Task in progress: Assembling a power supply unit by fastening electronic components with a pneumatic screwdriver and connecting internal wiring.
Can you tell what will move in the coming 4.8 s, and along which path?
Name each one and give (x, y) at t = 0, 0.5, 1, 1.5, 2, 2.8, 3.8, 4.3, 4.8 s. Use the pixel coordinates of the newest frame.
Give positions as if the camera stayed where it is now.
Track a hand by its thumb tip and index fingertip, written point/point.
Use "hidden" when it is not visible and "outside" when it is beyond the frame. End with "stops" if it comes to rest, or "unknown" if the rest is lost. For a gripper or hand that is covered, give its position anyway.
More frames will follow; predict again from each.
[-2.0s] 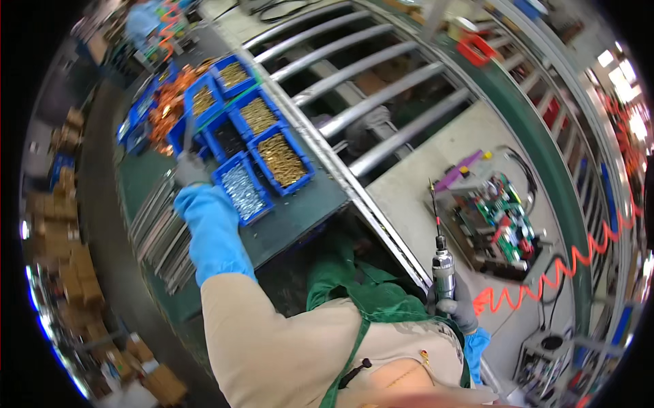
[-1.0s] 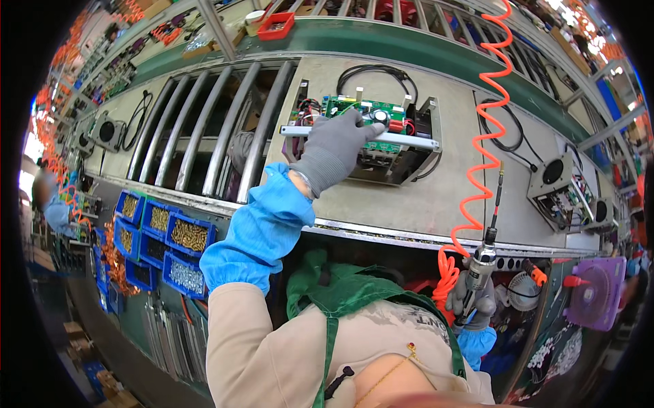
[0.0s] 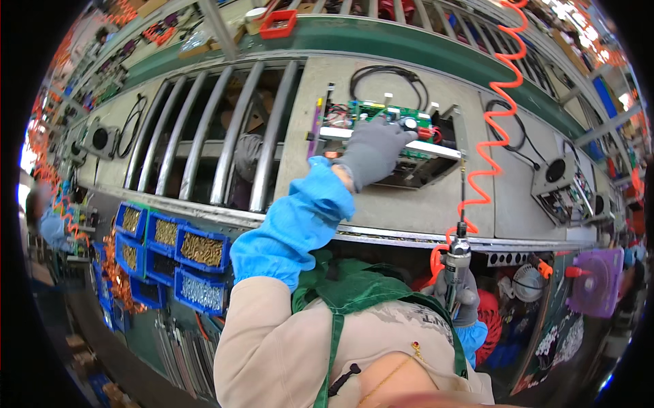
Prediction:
pneumatic screwdriver: (458, 259) (450, 257) (448, 254) (444, 253) (442, 255) (434, 247) (432, 248) (433, 236) (445, 240)
brass screw: (463, 163) (451, 163) (446, 162) (443, 162) (445, 164) (436, 160) (432, 159) hidden hidden
left hand: (394, 147)/(411, 136) (393, 147)/(408, 137) (395, 146)/(411, 136) (397, 146)/(409, 136) (393, 146)/(403, 135) (394, 146)/(406, 135) (393, 146)/(401, 135) (391, 151)/(406, 130) (239, 242)/(237, 236)
right hand: (477, 295)/(444, 265) (463, 293)/(437, 263) (459, 289)/(436, 259) (453, 290)/(431, 260) (450, 291)/(429, 261) (430, 279)/(424, 252) (412, 277)/(438, 243) (438, 263)/(445, 223) (453, 263)/(439, 239)

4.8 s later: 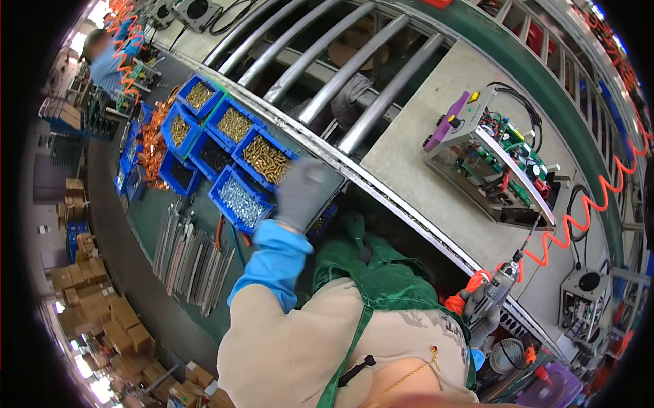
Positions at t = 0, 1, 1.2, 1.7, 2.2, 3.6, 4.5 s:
pneumatic screwdriver: (501, 284) (501, 279) (500, 279) (497, 280) (494, 277) stops
left hand: (316, 173)/(317, 165) (222, 172)/(220, 168) (349, 120)/(356, 111) (532, 192)/(532, 193) (532, 197)/(533, 194) (524, 199)/(535, 195) (522, 205)/(534, 198)
right hand: (497, 307)/(494, 278) (500, 309)/(511, 272) (499, 309)/(510, 272) (493, 309)/(503, 273) (482, 306)/(501, 272) (475, 297)/(502, 266) (477, 297)/(500, 267)

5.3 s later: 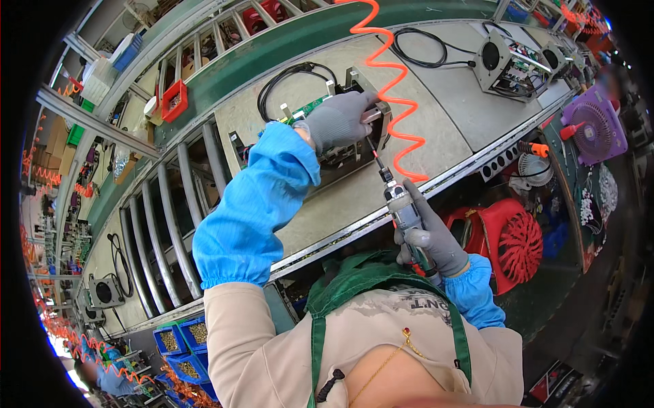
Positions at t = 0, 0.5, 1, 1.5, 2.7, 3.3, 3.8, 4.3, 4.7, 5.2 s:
pneumatic screwdriver: (401, 206) (399, 206) (397, 206) (397, 204) (358, 251) (384, 227) (388, 232) (406, 224) (413, 217) (410, 208)
long silver metal bar: (370, 115) (370, 115) (370, 115) (370, 115) (370, 115) (325, 133) (321, 134) (317, 138) stops
left hand: (367, 122)/(378, 99) (365, 116)/(383, 104) (364, 115)/(382, 106) (366, 113)/(384, 102) (279, 230)/(269, 214) (299, 163)/(291, 141) (316, 155)/(294, 146) (313, 160)/(294, 138) (296, 162)/(235, 160) (290, 167)/(237, 170)
right hand: (408, 238)/(405, 184) (404, 239)/(403, 186) (399, 237)/(397, 192) (398, 237)/(398, 189) (392, 260)/(359, 262) (434, 238)/(380, 249) (441, 240)/(383, 249) (454, 231)/(398, 239) (455, 221)/(410, 231) (444, 209)/(407, 223)

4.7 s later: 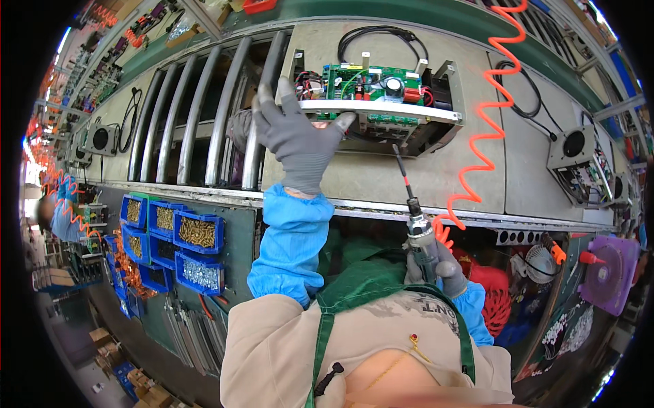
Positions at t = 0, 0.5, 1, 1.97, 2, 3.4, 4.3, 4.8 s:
pneumatic screwdriver: (421, 235) (423, 225) (383, 219) (343, 230) (342, 229) (371, 245) (412, 222) (421, 221)
brass screw: hidden hidden hidden hidden hidden (308, 149) (371, 116) (368, 115)
left hand: (346, 113)/(289, 77) (338, 114)/(285, 87) (329, 172)/(301, 144) (203, 235)/(202, 232) (201, 234)/(199, 231) (309, 156)/(317, 130) (364, 116)/(371, 98) (367, 115)/(373, 102)
right hand: (455, 266)/(408, 244) (453, 249)/(410, 235) (412, 244)/(375, 229) (366, 245)/(347, 235) (366, 248)/(345, 234) (381, 288)/(369, 220) (413, 266)/(424, 202) (417, 268)/(431, 200)

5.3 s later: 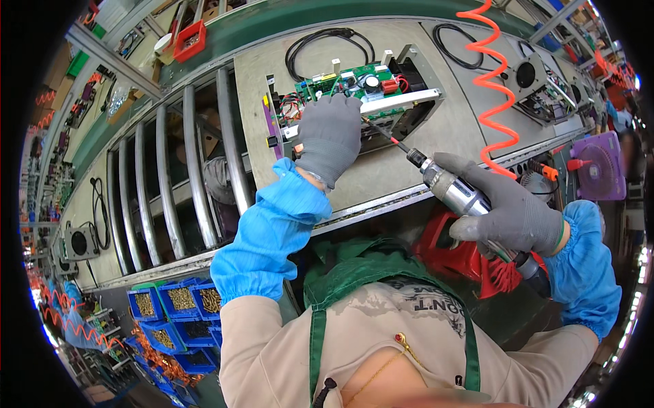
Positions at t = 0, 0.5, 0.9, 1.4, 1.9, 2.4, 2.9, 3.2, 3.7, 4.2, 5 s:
pneumatic screwdriver: (452, 190) (443, 199) (422, 209) (421, 205) (418, 205) (410, 206) (413, 204) (415, 200) (411, 200) (414, 209) (400, 211)
left hand: (350, 123)/(354, 107) (349, 121)/(352, 107) (349, 119)/(349, 107) (348, 115)/(348, 105) (350, 116)/(350, 107) (352, 115)/(351, 107) (346, 192)/(341, 163) (225, 297)/(216, 295) (238, 328)/(232, 329) (209, 232)/(213, 225) (355, 104)/(354, 100)
right hand: (461, 236)/(444, 166) (449, 243)/(435, 174) (416, 252)/(416, 185) (422, 244)/(419, 173) (412, 243)/(415, 177) (407, 245)/(409, 182) (428, 230)/(420, 181) (433, 223)/(416, 188) (429, 228)/(413, 185) (437, 238)/(403, 205) (413, 244)/(401, 190)

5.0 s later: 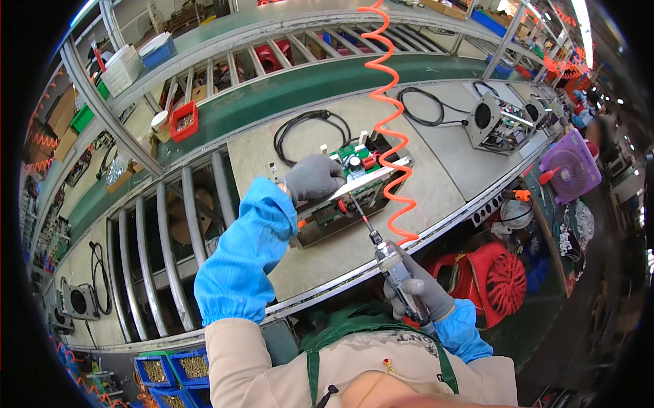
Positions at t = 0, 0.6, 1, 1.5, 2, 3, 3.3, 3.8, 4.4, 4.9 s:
pneumatic screwdriver: (391, 264) (390, 265) (391, 267) (391, 269) (387, 266) (387, 266) (387, 265) (394, 264) (440, 205) (437, 180)
long silver metal bar: (354, 184) (354, 184) (354, 184) (354, 184) (354, 184) (354, 184) (354, 184) (354, 184) (354, 184) (362, 173)
left hand: (340, 182)/(339, 178) (338, 183)/(343, 180) (339, 182)/(346, 178) (346, 199)/(344, 182) (348, 203)/(342, 182) (351, 199)/(343, 179) (352, 201)/(344, 180) (351, 200)/(343, 181) (340, 187)/(331, 167) (283, 198)/(283, 198)
right hand: (407, 286)/(390, 247) (403, 289)/(388, 249) (402, 288)/(387, 249) (411, 287)/(394, 246) (394, 291)/(393, 243) (390, 294)/(391, 241) (388, 295)/(391, 242) (401, 288)/(396, 243) (440, 209)/(435, 198) (380, 151)/(383, 136)

